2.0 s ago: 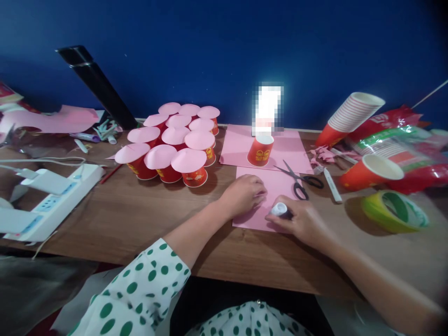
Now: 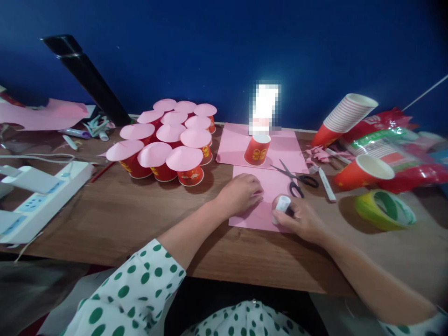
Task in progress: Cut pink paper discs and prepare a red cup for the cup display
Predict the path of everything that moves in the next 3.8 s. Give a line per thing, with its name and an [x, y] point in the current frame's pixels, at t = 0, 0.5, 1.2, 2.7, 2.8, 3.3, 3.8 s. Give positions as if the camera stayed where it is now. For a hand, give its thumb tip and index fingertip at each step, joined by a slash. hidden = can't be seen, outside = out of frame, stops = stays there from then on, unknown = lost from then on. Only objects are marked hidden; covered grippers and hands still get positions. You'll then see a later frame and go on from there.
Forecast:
right hand: [273, 209]/[278, 217] [271, 208]/[270, 208] [265, 216]/[266, 213] [274, 206]/[273, 211] [271, 207]/[271, 208] [268, 212]/[268, 213] [274, 204]/[273, 206]

